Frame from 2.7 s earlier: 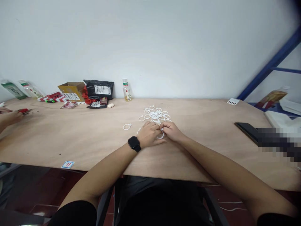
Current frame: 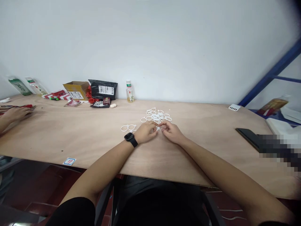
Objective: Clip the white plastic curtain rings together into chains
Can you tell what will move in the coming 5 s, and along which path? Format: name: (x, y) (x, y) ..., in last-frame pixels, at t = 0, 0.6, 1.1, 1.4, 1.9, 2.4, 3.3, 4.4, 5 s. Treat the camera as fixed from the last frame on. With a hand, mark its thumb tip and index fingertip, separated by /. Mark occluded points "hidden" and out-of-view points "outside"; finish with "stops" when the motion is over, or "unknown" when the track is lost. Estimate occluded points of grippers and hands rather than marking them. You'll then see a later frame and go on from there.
white plastic curtain ring: (158, 128) (146, 129) (137, 129) (132, 130) (132, 130) (132, 130) hidden hidden hidden
white plastic curtain ring: hidden (167, 124) (159, 130) (158, 135) (159, 135) (159, 136) hidden hidden hidden
white plastic curtain ring: hidden hidden hidden hidden hidden hidden (165, 126) (157, 131) (160, 133)
left hand: (157, 132)/(156, 133) (141, 128)/(141, 126) (150, 124)/(152, 121) (159, 131)/(156, 134) (160, 133)/(156, 136) (161, 134)/(156, 137) (151, 128)/(147, 127) (158, 128)/(157, 127) (162, 131)/(160, 132)
right hand: (164, 129)/(160, 125) (168, 125)/(164, 123) (159, 129)/(157, 128) (160, 131)/(158, 131) (160, 132)/(159, 132) (162, 132)/(160, 134) (165, 128)/(161, 124) (161, 129)/(160, 132) (163, 130)/(161, 133)

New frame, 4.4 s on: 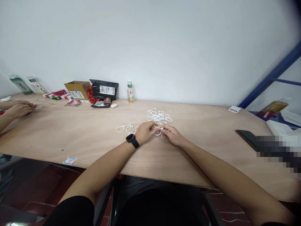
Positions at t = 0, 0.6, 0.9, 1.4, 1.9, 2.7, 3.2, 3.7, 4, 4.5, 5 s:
white plastic curtain ring: hidden hidden hidden (169, 123) (161, 129) (160, 132) (157, 131) hidden hidden hidden hidden
white plastic curtain ring: hidden hidden hidden hidden hidden hidden hidden (166, 125) (165, 126) (160, 131) (160, 130)
left hand: (159, 129)/(158, 127) (163, 131)/(161, 133) (149, 127)/(152, 128) (146, 128)/(148, 129) (156, 127)/(156, 124) (162, 134)/(159, 135) (159, 132)/(156, 133) (151, 132)/(148, 132) (143, 126)/(142, 126) (160, 131)/(156, 133) (160, 131)/(157, 134)
right hand: (162, 129)/(160, 133) (164, 131)/(161, 134) (165, 127)/(162, 122) (170, 126)/(167, 120) (162, 129)/(160, 124) (163, 133)/(161, 133) (164, 129)/(160, 126) (169, 127)/(164, 122) (166, 128)/(164, 126) (161, 133)/(159, 129) (163, 131)/(159, 131)

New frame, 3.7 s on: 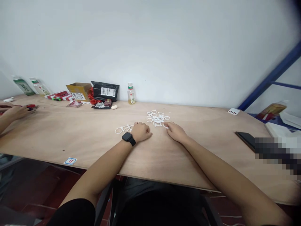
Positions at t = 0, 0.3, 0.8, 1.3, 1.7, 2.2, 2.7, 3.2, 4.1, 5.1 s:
white plastic curtain ring: (166, 126) (164, 128) (160, 132) (160, 132) (156, 131) hidden hidden hidden hidden hidden
white plastic curtain ring: hidden hidden hidden hidden hidden (160, 123) (146, 135) (148, 131) (156, 126) (156, 126)
left hand: (151, 133)/(147, 133) (143, 128)/(142, 127) (159, 132)/(156, 134) (159, 132)/(157, 135) (156, 133)/(152, 135) (151, 124)/(149, 128) (146, 120)/(148, 120) (146, 120)/(149, 118) (153, 125)/(152, 127) (155, 127)/(153, 130)
right hand: (169, 129)/(163, 123) (166, 130)/(163, 128) (161, 134)/(159, 131) (162, 132)/(158, 132) (165, 130)/(158, 124) (161, 125)/(159, 124) (145, 139)/(147, 140) (148, 136)/(149, 136) (156, 126)/(155, 128) (160, 127)/(155, 125)

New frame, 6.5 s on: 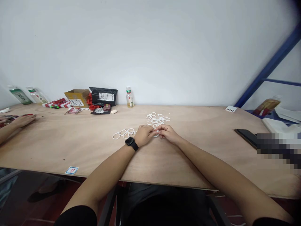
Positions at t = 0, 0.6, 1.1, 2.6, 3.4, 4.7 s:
white plastic curtain ring: hidden hidden (163, 127) (158, 131) (148, 130) hidden
left hand: (158, 131)/(154, 135) (159, 134)/(155, 136) (153, 135)/(148, 137) (157, 132)/(154, 135) (150, 132)/(147, 131) (156, 133)/(153, 133)
right hand: (158, 132)/(156, 131) (160, 133)/(158, 132) (164, 129)/(159, 126) (161, 131)/(157, 133) (159, 132)/(155, 131) (158, 133)/(154, 132)

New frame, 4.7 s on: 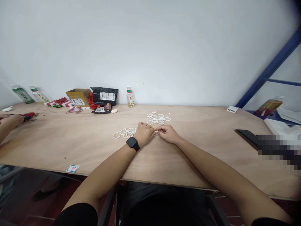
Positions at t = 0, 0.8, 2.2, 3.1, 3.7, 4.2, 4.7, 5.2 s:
white plastic curtain ring: hidden hidden hidden hidden (161, 128) (157, 131) stops
left hand: (157, 132)/(153, 133) (157, 133)/(154, 133) (154, 127)/(154, 130) (158, 133)/(156, 135) (143, 122)/(143, 117) (157, 132)/(156, 132) (158, 134)/(155, 136) (159, 135)/(155, 136)
right hand: (159, 132)/(155, 131) (159, 132)/(155, 132) (160, 130)/(154, 126) (160, 132)/(157, 132) (165, 130)/(161, 130) (158, 132)/(157, 133) (159, 134)/(157, 136) (161, 132)/(155, 132)

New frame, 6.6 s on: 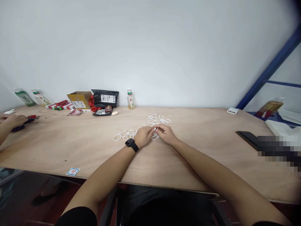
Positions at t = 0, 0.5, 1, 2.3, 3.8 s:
white plastic curtain ring: (168, 121) (168, 121) (168, 121) (155, 131) (155, 133)
right hand: (156, 130)/(152, 127) (157, 131)/(154, 130) (168, 124)/(164, 120) (155, 130)/(153, 129) (159, 132)/(155, 133)

